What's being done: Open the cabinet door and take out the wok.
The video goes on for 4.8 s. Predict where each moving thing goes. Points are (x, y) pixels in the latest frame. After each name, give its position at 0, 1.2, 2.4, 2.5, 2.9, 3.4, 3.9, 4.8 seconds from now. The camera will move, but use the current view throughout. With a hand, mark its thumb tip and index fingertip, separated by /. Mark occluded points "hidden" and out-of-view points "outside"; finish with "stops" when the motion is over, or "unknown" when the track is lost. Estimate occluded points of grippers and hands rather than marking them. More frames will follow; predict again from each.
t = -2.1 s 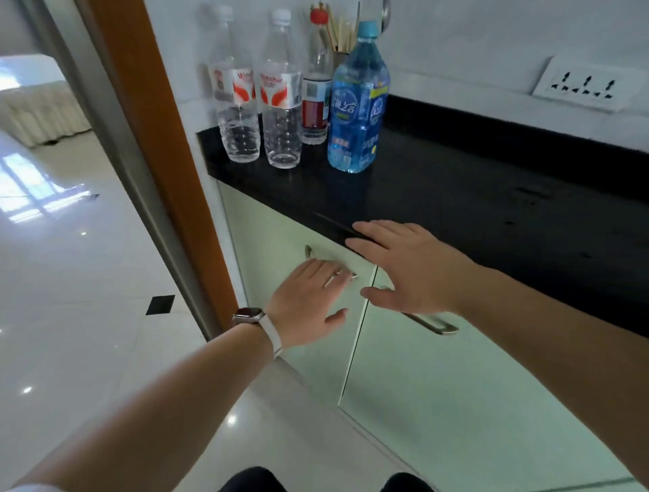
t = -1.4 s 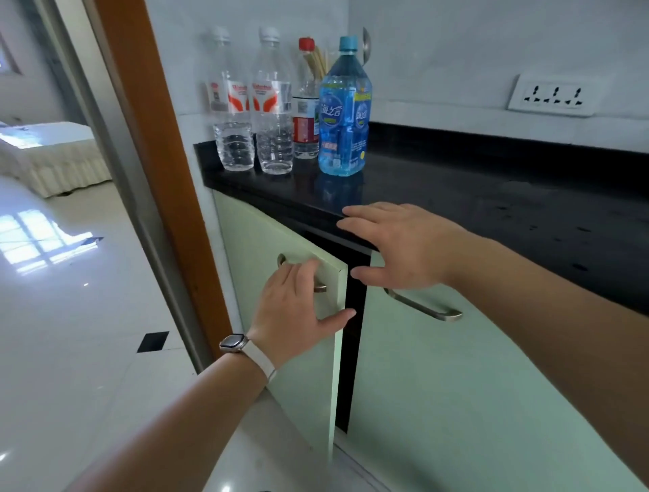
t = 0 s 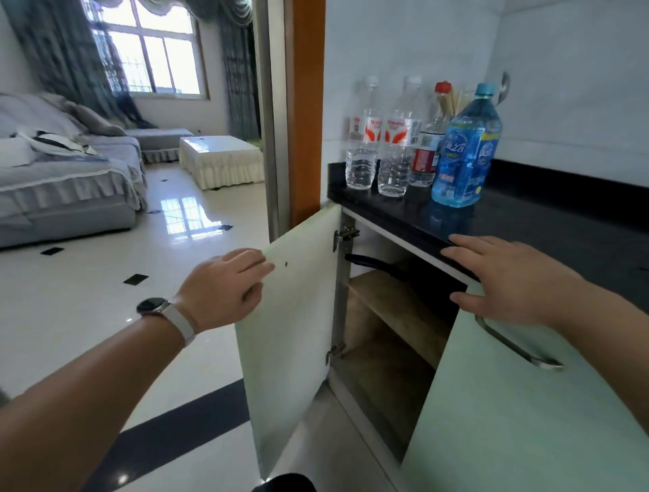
pale green cabinet door: (292, 330) (266, 299) stops
black wok with long handle: (426, 284) (426, 284) (438, 286) (434, 284) (435, 284) (431, 283) (423, 287) (382, 294)
left hand: (260, 282)/(268, 268) (332, 296)/(336, 270) (389, 277)/(384, 264) (394, 279)/(387, 269) (393, 298)/(390, 297) (400, 318)/(389, 322) (378, 335)/(370, 339) (325, 361)/(312, 367)
right hand: (447, 295)/(438, 243) (434, 279)/(421, 235) (423, 278)/(410, 228) (423, 279)/(409, 230) (421, 276)/(411, 227) (421, 275)/(413, 227) (423, 277)/(415, 228) (422, 276)/(417, 231)

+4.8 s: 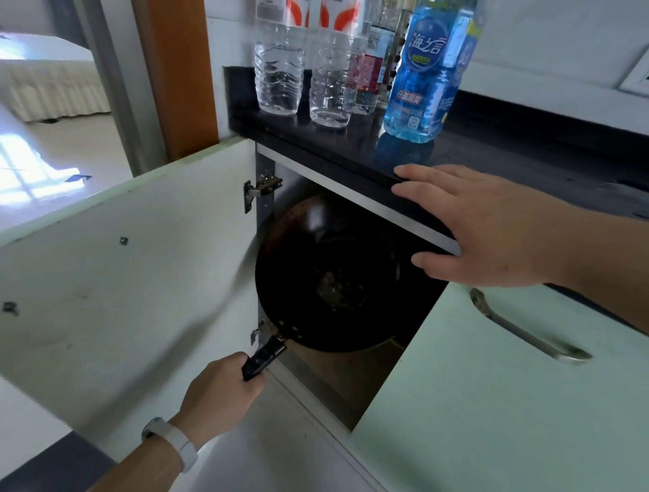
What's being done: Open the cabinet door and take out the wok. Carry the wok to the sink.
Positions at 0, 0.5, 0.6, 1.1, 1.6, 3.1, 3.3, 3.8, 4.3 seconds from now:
black wok with long handle: (333, 274) (312, 332) (307, 348) (297, 387) (266, 375) hidden hidden hidden hidden
left hand: (259, 371)/(242, 385) (219, 458)/(194, 481) (212, 481)/outside outside unknown
right hand: (413, 257)/(391, 181) (411, 258)/(391, 179) (410, 259)/(391, 178) (411, 263)/(390, 180) (452, 247)/(418, 189) unknown

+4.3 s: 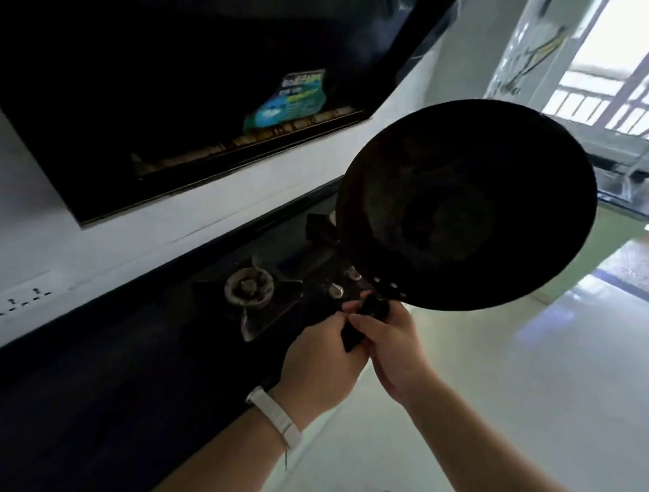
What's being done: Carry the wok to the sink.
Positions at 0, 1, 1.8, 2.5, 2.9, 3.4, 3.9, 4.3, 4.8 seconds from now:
black wok with long handle: (465, 206) outside outside outside outside outside outside (624, 138) (610, 147)
left hand: (371, 333)/(365, 322) (639, 318)/(640, 324) (629, 239)/(623, 243) (626, 205)/(624, 207) outside outside (621, 168)/(622, 167) (599, 161)/(599, 162) (597, 165)/(597, 166)
right hand: (350, 323)/(355, 308) (626, 303)/(635, 292) (631, 228)/(631, 228) (627, 197)/(627, 197) outside outside (619, 163)/(617, 163) (592, 160)/(591, 159) (591, 163)/(590, 163)

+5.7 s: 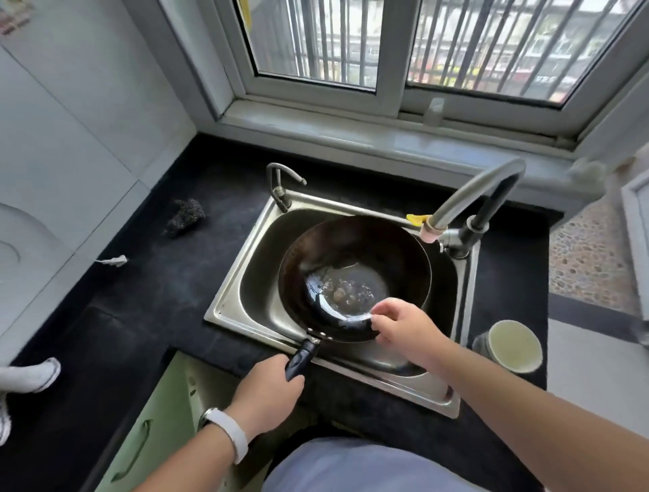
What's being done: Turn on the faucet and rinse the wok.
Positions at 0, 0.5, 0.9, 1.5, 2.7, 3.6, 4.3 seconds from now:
black wok with long handle: (355, 278) (351, 276) (352, 276) (354, 277) (345, 276) (340, 267) (341, 273)
left hand: (298, 374)/(285, 385) (292, 367)/(280, 377) (297, 369)/(286, 379) (299, 370)/(289, 380) (295, 375)/(282, 385) (298, 380)/(287, 393) (303, 386)/(292, 395)
right hand: (374, 318)/(368, 316) (434, 257)/(434, 245) (423, 267)/(427, 230) (446, 281)/(445, 264) (290, 346)/(288, 352) (292, 351)/(294, 354) (294, 356)/(297, 358)

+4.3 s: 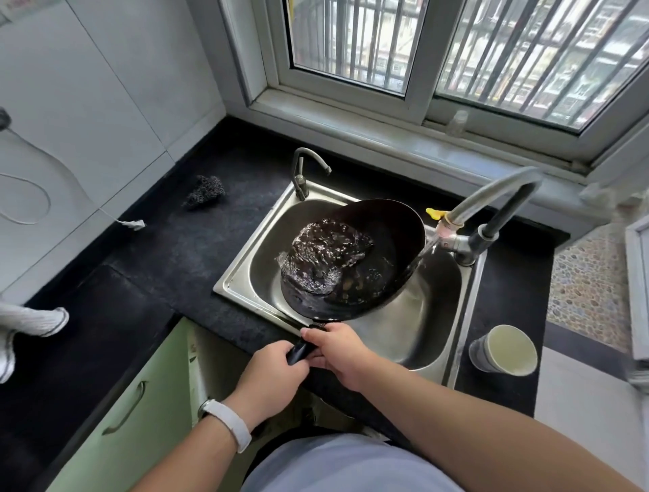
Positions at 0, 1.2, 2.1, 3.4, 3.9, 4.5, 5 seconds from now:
black wok with long handle: (353, 260) (341, 270) (332, 269) (369, 223) (354, 228) (348, 266) (347, 277)
left hand: (305, 362)/(294, 369) (295, 352)/(281, 358) (290, 359)/(278, 352) (320, 337)/(313, 324) (297, 348)/(290, 325) (297, 343)/(287, 339) (298, 354)/(292, 356)
right hand: (299, 334)/(301, 336) (286, 334)/(283, 333) (280, 338)/(273, 336) (313, 308)/(311, 303) (298, 302)/(292, 295) (291, 326)/(292, 327) (295, 328)/(294, 335)

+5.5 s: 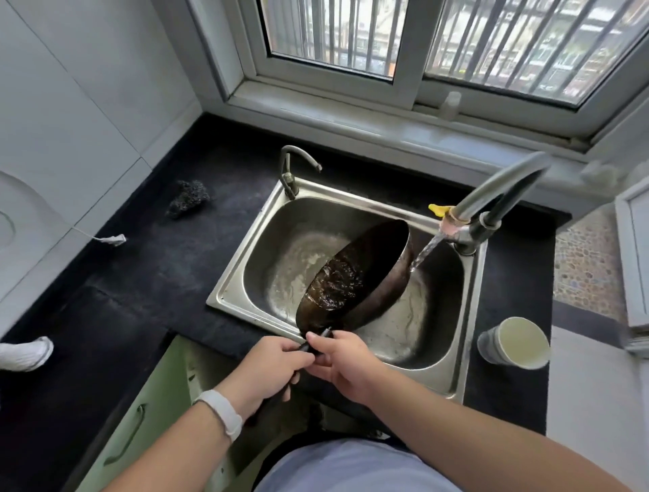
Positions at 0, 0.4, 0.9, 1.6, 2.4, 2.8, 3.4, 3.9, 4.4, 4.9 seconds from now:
black wok with long handle: (355, 278) (369, 272) (377, 276) (383, 283) (390, 277) (390, 275) (367, 275) (347, 300) (337, 303) (338, 293)
left hand: (310, 355)/(312, 368) (320, 358)/(321, 365) (333, 372)/(333, 386) (309, 375)/(307, 375) (317, 366)/(314, 368) (321, 363)/(317, 364) (315, 378)/(320, 375) (310, 397)/(301, 398) (300, 413)/(293, 407) (290, 414)/(288, 404)
right hand: (304, 338)/(302, 339) (313, 333)/(311, 336) (324, 346)/(325, 348) (315, 345)/(321, 348) (325, 333)/(328, 334) (328, 330)/(331, 333) (319, 331)/(324, 338) (309, 355)/(310, 355) (297, 359)/(300, 356) (295, 361)/(301, 356)

